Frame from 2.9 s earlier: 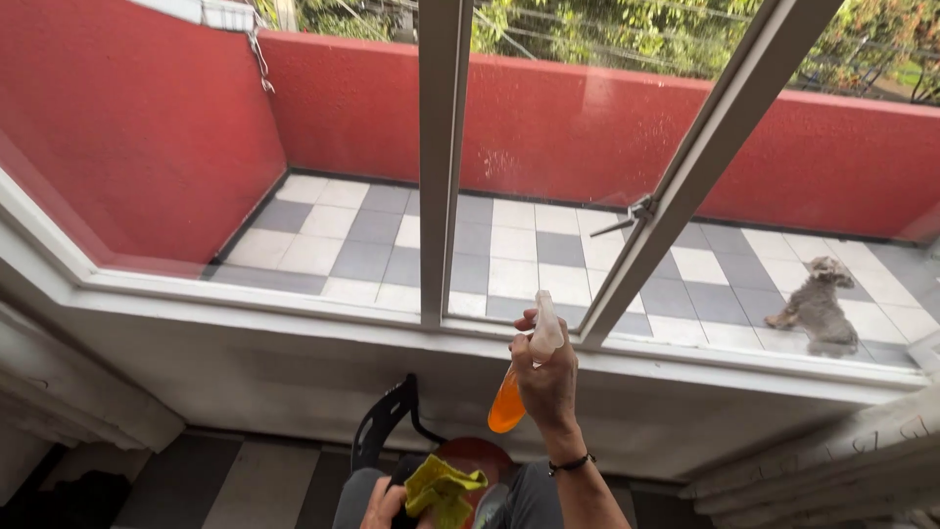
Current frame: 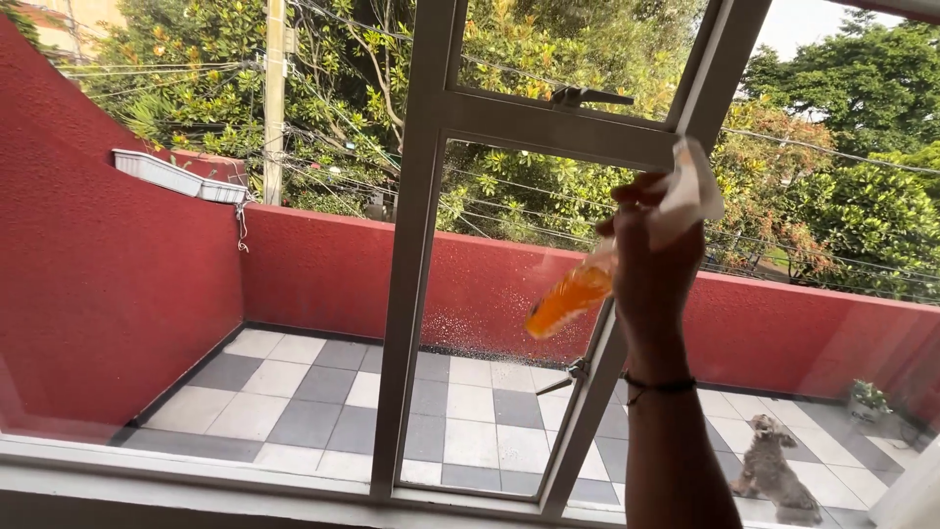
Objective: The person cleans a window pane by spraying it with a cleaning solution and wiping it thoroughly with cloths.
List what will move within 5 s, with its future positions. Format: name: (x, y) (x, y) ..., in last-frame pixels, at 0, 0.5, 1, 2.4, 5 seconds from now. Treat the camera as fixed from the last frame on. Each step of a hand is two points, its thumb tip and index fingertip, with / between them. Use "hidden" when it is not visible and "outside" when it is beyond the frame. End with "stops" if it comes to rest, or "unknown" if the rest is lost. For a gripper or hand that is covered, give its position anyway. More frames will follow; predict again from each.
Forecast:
spray bottle with orange liquid: (605, 270) (614, 300) (521, 518) (625, 513) hidden
black cloth: hidden hidden outside hidden (439, 202)
right hand: (620, 215)/(648, 172) (625, 245)/(642, 216) (532, 462)/(535, 428) (635, 469)/(658, 466) unknown

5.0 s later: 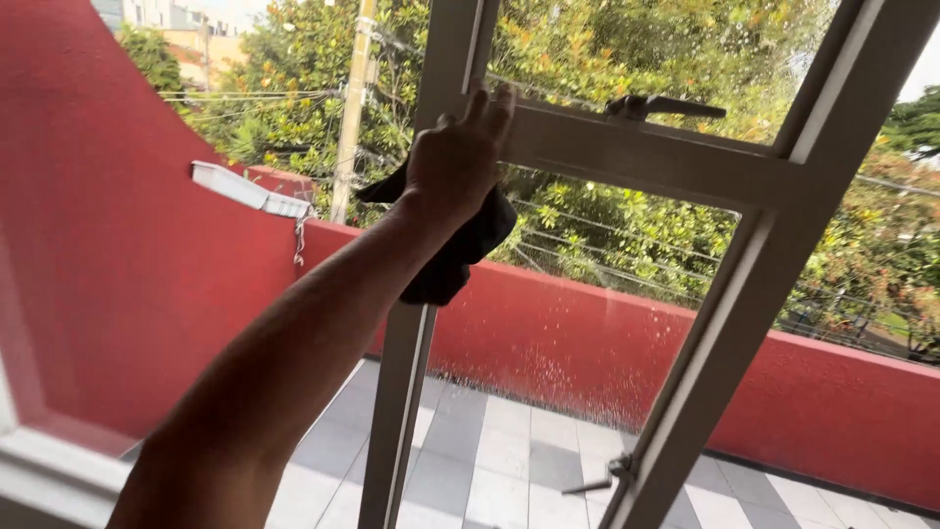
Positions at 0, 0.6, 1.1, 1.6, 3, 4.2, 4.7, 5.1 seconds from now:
black cloth: (455, 242) (446, 202) (443, 177) (432, 149) (447, 166) (443, 170) stops
left hand: (485, 155)/(505, 86) (509, 115)/(523, 73) (515, 110)/(523, 50) (508, 129)/(519, 75) (520, 111)/(527, 32) (529, 97)/(535, 30) (527, 111)/(536, 32) (514, 90)/(524, 48)

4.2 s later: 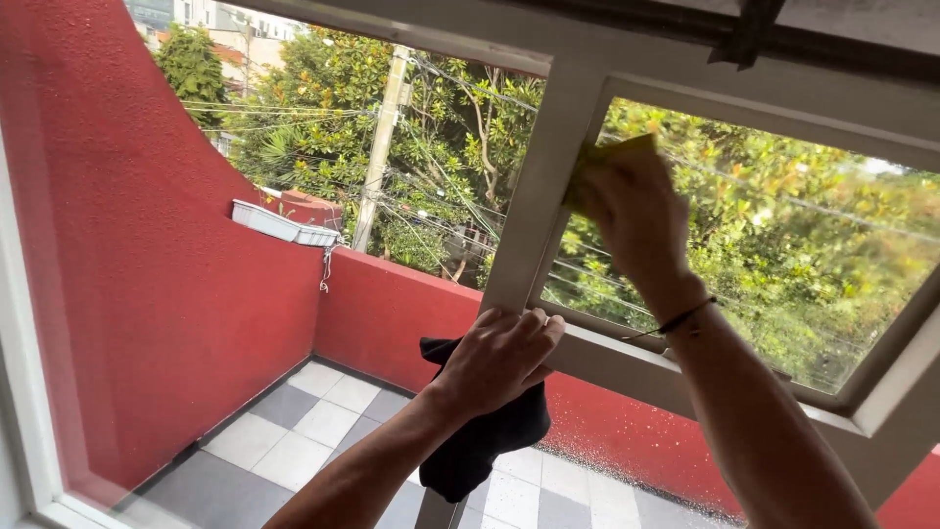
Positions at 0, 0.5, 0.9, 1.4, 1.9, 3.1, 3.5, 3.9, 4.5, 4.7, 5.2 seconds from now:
yellow cloth: (605, 169) (627, 123) (745, 258) (722, 352) (717, 350) hidden hidden (845, 244) (620, 240) (643, 227) (551, 286)
black cloth: (485, 426) (487, 429) (486, 427) (490, 438) (484, 436) (490, 445) (491, 433) (497, 440) (479, 432) stops
left hand: (552, 359)/(559, 326) (550, 363)/(561, 327) (541, 346)/(551, 329) (543, 333)/(558, 317) (538, 337)/(559, 321) (526, 346)/(546, 342) (539, 340)/(556, 343) (552, 352)/(555, 334) (544, 360)/(555, 323) (543, 362)/(553, 322) (542, 372)/(555, 330)
right hand: (588, 186)/(593, 182) (610, 142)/(613, 138) (717, 271)/(712, 278) (713, 370)/(731, 349) (715, 365)/(725, 352) (687, 349)/(713, 338) (688, 344)/(720, 336) (841, 237)/(857, 221) (638, 254)/(629, 238) (646, 249)/(654, 234) (574, 292)/(567, 281)

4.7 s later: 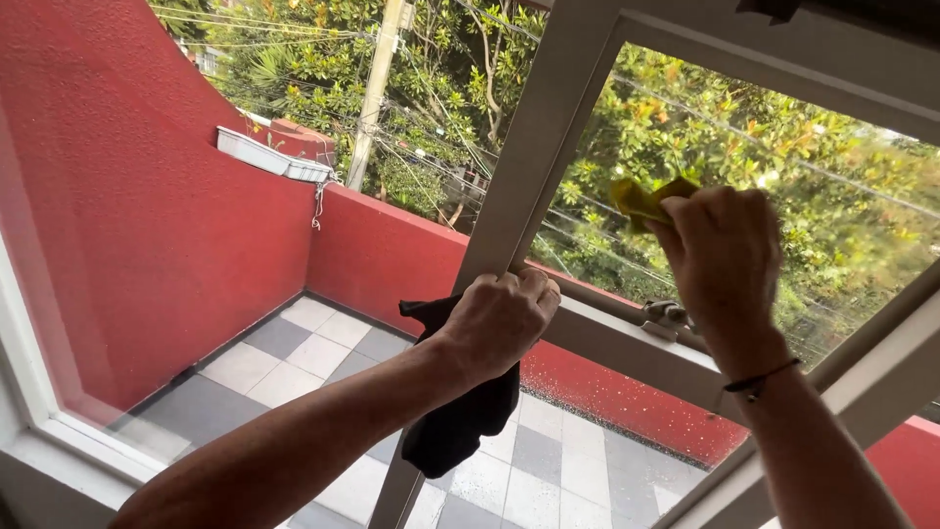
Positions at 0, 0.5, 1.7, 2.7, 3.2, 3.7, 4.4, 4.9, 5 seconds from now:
yellow cloth: (651, 201) (544, 257) (722, 289) (731, 307) (716, 304) (805, 317) (917, 236) (612, 131) (655, 141)
left hand: (528, 333)/(543, 293) (527, 342)/(544, 301) (521, 308)/(544, 287) (526, 320)/(538, 293) (526, 321)/(537, 291) (511, 307)/(539, 287) (524, 328)/(545, 285) (525, 333)/(547, 285) (519, 317)/(546, 286)
right hand: (651, 225)/(662, 211) (568, 265)/(562, 252) (732, 302)/(732, 282) (733, 331)/(754, 325) (723, 315)/(743, 319) (826, 329)/(838, 328) (879, 254)/outside (625, 172)/(654, 116) (657, 185)/(700, 151)

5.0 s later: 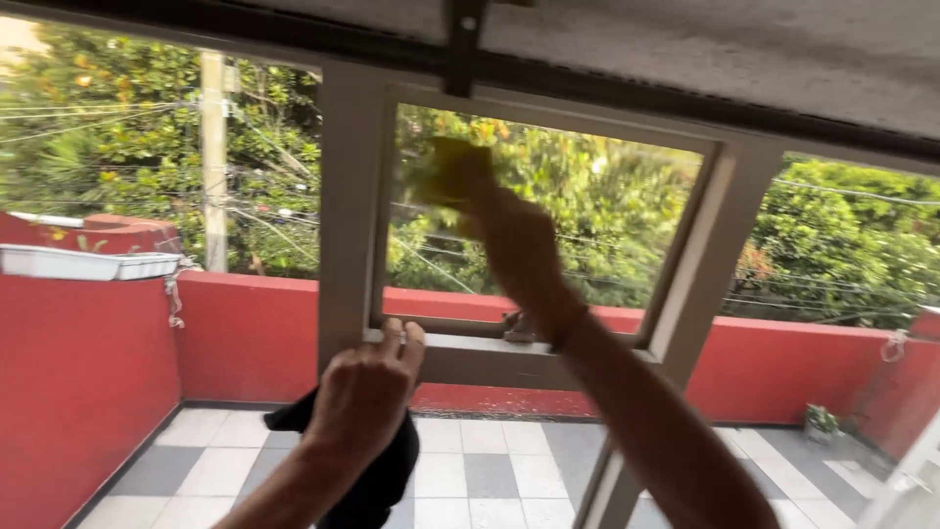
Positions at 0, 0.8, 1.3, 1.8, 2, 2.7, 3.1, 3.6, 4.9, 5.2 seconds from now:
yellow cloth: (452, 173) (445, 162) (630, 164) (404, 135) (391, 214) (401, 205) (419, 148) (416, 131) (361, 324) (440, 326)
black cloth: (370, 467) (425, 460) (402, 461) (400, 460) (404, 459) (403, 472) (398, 474) (394, 480) (353, 487) (349, 489)
left hand: (389, 364)/(405, 326) (411, 371)/(424, 321) (411, 358)/(413, 313) (405, 364)/(410, 317) (404, 363)/(412, 318) (407, 369)/(414, 324) (401, 365)/(414, 331) (391, 363)/(409, 333) (363, 382)/(313, 367) (360, 384)/(312, 367)
right hand: (471, 209)/(486, 176) (454, 198)/(465, 154) (607, 184)/(623, 181) (401, 176)/(392, 120) (405, 243)/(391, 203) (429, 236)/(430, 227) (441, 194)/(442, 178) (435, 171)/(447, 172) (399, 338)/(396, 348) (457, 348)/(453, 340)

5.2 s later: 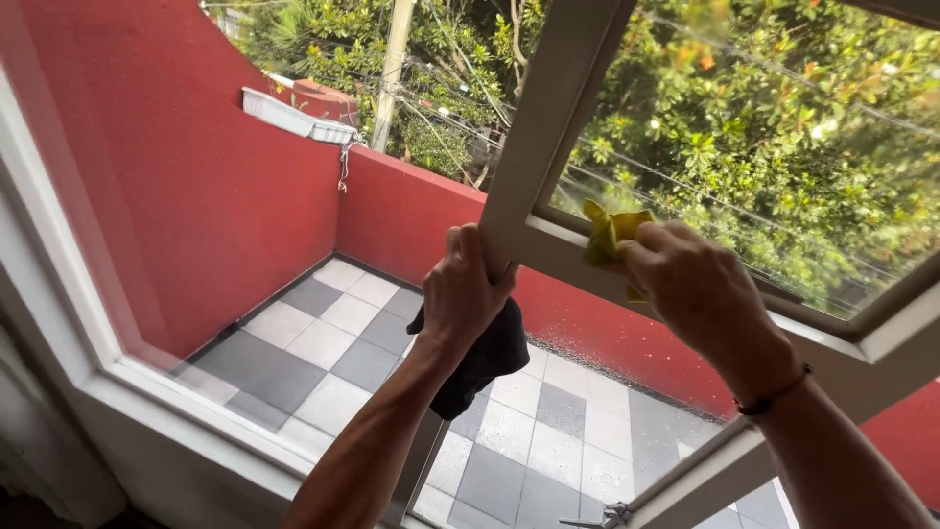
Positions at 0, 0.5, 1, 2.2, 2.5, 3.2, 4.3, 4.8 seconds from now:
yellow cloth: (615, 238) (544, 216) (543, 207) (939, 336) (835, 335) (779, 301) (821, 356) (740, 325)
right hand: (626, 266)/(624, 257) (544, 239)/(544, 229) (529, 231)/(543, 219) (881, 342)/(876, 363) (825, 349)/(834, 336) (781, 340)/(787, 348) (834, 382)/(840, 353) (764, 358)/(769, 321)

